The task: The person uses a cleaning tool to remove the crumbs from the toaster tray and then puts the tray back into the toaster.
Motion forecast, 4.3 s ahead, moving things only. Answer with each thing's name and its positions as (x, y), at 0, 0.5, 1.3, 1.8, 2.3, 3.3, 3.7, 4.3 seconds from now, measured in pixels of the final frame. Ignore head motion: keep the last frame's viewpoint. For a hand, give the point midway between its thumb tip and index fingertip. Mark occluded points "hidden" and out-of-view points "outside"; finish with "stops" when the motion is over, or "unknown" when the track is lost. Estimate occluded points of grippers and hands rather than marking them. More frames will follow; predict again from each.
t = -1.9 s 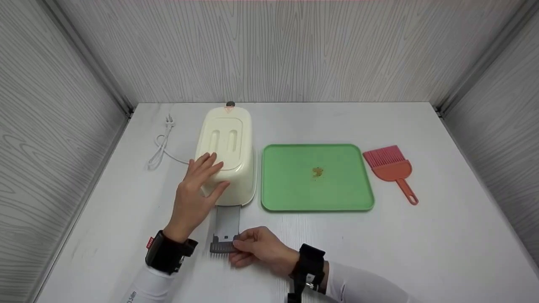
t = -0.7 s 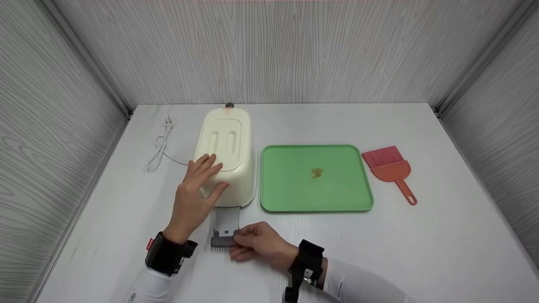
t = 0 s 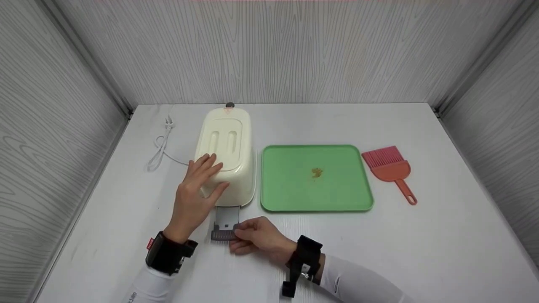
gray toaster crumb tray: (226, 223) (226, 220) (226, 216) stops
right hand: (229, 230) (229, 223) (231, 215) (232, 210) (233, 208) (229, 220) (231, 217) (232, 214)

